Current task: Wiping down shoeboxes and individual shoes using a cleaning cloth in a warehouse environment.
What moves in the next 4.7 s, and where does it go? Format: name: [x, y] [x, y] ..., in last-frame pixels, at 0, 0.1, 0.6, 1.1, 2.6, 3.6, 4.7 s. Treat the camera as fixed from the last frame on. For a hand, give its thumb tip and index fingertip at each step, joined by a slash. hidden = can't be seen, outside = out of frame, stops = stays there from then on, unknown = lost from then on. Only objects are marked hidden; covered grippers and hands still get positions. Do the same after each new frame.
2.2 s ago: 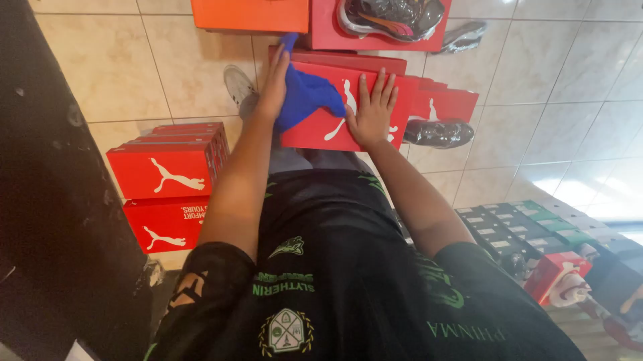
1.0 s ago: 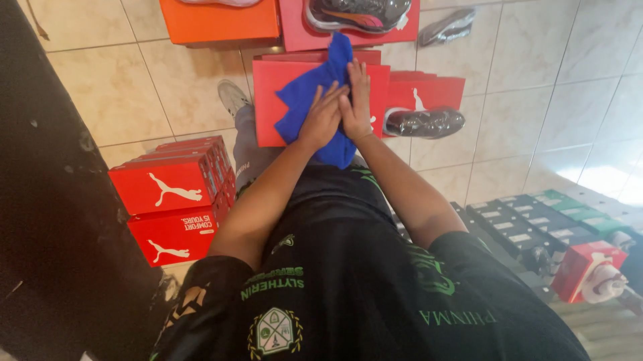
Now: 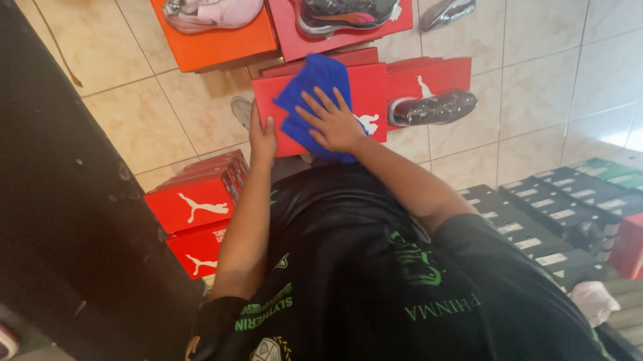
blue cleaning cloth: [316, 103] [345, 99] [391, 74] [417, 105] [367, 135] [310, 137] [489, 111]
red Puma shoebox with white logo: [321, 110] [317, 106] [328, 104] [328, 131] [334, 127] [335, 118] [344, 107]
left hand: [269, 117]/[255, 99] [268, 114]/[253, 96] [263, 120]/[255, 105] [259, 166]/[267, 163] [286, 167]/[280, 144] [282, 159]/[276, 136] [289, 130]/[290, 114]
right hand: [312, 128]/[301, 102] [331, 125]/[325, 98] [402, 50]/[402, 38] [408, 93]/[398, 67] [356, 150]/[354, 125] [296, 171]/[289, 144] [469, 105]/[460, 102]

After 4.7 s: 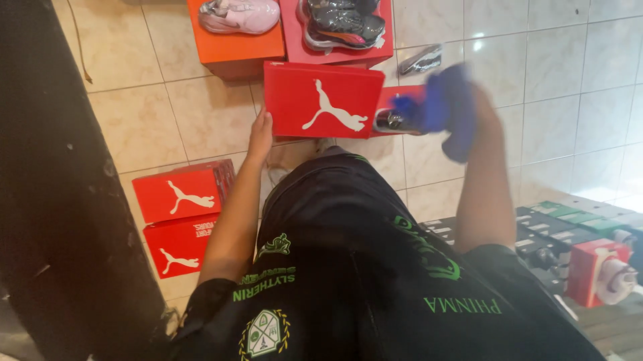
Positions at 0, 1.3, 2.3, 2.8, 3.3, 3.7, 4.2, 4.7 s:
blue cleaning cloth: [444, 108] [189, 245] [126, 261] [141, 244] [256, 223] [332, 212] [403, 171] [420, 122]
red Puma shoebox with white logo: [321, 100] [119, 239] [56, 243] [172, 130] stops
left hand: [268, 111]/[272, 100] [70, 266]/[60, 261] [47, 266]/[41, 260] [35, 261]/[13, 260] [169, 215]/[169, 208] [271, 202]/[272, 198] [323, 156]/[321, 148] [355, 107]/[360, 75]
right hand: [427, 101]/[420, 100] [170, 231]/[170, 225] [112, 243]/[131, 235] [124, 222]/[139, 222] [266, 206]/[259, 202] [359, 195]/[346, 189] [424, 161]/[410, 156] [440, 114]/[427, 114]

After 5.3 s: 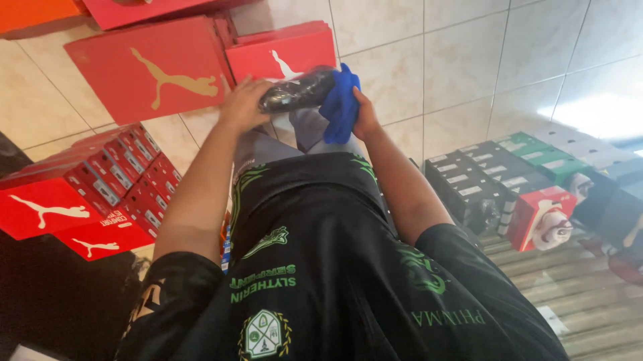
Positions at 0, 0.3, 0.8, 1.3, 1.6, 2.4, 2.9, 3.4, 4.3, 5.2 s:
blue cleaning cloth: [342, 103] [337, 94] [281, 121] [229, 112] [288, 128] [93, 119] [244, 67] [103, 134] [122, 85] [130, 128]
plastic-wrapped black sneaker: [298, 92] [295, 83] [258, 79] [156, 79] [75, 93] [83, 139] [115, 87] [47, 80] [106, 137] [110, 167]
left hand: [270, 119]/[274, 85] [280, 111]/[269, 79] [210, 146]/[181, 94] [109, 103]/[147, 77] [17, 115]/[102, 80] [76, 121]/[116, 71] [54, 205]/[12, 54] [40, 147]/[49, 42] [132, 172]/[58, 98] [141, 192]/[86, 118]
right hand: [353, 84]/[341, 89] [354, 72]/[342, 74] [315, 81]/[283, 57] [250, 83]/[224, 63] [315, 161]/[309, 117] [128, 165]/[92, 92] [219, 140]/[215, 88] [133, 212]/[90, 149] [92, 132]/[143, 45] [97, 156]/[130, 36]

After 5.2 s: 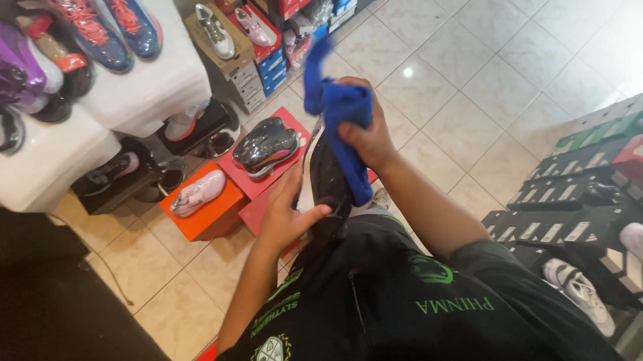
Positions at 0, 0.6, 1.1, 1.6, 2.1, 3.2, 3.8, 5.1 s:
blue cleaning cloth: [342, 120] [340, 118] [334, 140] [287, 164] [289, 154] [283, 148] [295, 132] [315, 141]
plastic-wrapped black sneaker: [327, 165] [326, 167] [310, 158] [290, 173] [290, 163] [262, 146] [316, 170] [316, 176]
left hand: [332, 208]/[305, 159] [305, 197]/[298, 156] [284, 183]/[268, 145] [286, 169]/[274, 137] [281, 177]/[276, 146] [275, 174]/[282, 140] [311, 181]/[292, 150] [298, 181]/[304, 154]
right hand: [334, 132]/[338, 80] [327, 118]/[329, 91] [328, 180]/[332, 131] [305, 223]/[273, 188] [303, 204]/[288, 166] [295, 212]/[265, 179] [304, 168]/[294, 116] [306, 149]/[300, 98]

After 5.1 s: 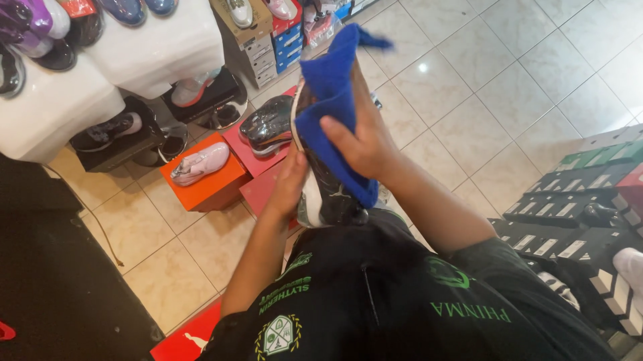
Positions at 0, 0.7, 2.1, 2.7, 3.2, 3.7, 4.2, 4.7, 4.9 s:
blue cleaning cloth: [332, 110] [297, 121] [341, 117] [338, 141] [335, 169] [353, 153] [307, 117] [351, 150] [330, 143]
plastic-wrapped black sneaker: [323, 150] [256, 95] [256, 117] [289, 120] [234, 110] [297, 120] [297, 128] [309, 149] [303, 154]
left hand: [302, 153]/[312, 126] [282, 134]/[290, 105] [240, 136]/[253, 94] [287, 153]/[277, 121] [276, 143]/[299, 111] [294, 152]/[297, 116] [271, 147]/[290, 116] [285, 137]/[300, 117] [277, 142]/[312, 130]
right hand: [321, 117]/[322, 60] [289, 184]/[271, 138] [350, 145]/[347, 126] [331, 120]/[320, 82] [334, 170]/[333, 125] [337, 140]/[327, 81] [280, 167]/[278, 99] [358, 128]/[360, 96] [322, 187]/[309, 137]

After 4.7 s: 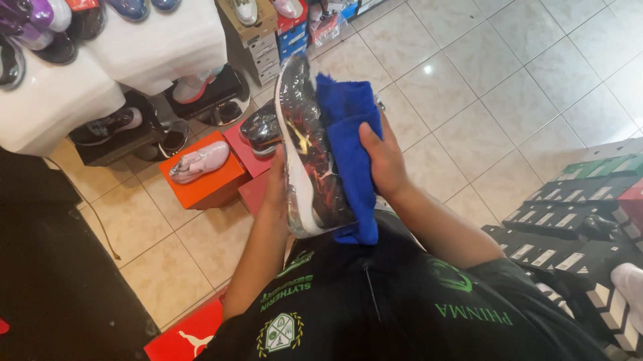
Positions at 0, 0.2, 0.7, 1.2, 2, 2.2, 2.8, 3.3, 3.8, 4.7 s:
blue cleaning cloth: [352, 150] [330, 143] [326, 145] [347, 131] [355, 159] [339, 171] [367, 171] [337, 171] [327, 138] [319, 129]
plastic-wrapped black sneaker: [309, 148] [303, 152] [316, 146] [319, 158] [318, 139] [294, 124] [328, 134] [298, 143] [309, 168] [299, 169]
left hand: [285, 135]/[301, 116] [278, 139]/[313, 129] [288, 134]/[315, 125] [305, 144]/[317, 134] [316, 144]/[295, 120] [275, 140]/[263, 118] [294, 157]/[304, 120] [295, 163]/[275, 119] [286, 182]/[303, 149] [285, 170]/[313, 159]
right hand: [359, 129]/[363, 97] [321, 187]/[309, 135] [329, 195]/[306, 177] [343, 125]/[345, 74] [355, 146]/[348, 147] [342, 172]/[329, 172] [371, 158]/[364, 157] [334, 204]/[325, 170] [314, 181]/[317, 136] [313, 178]/[300, 138]

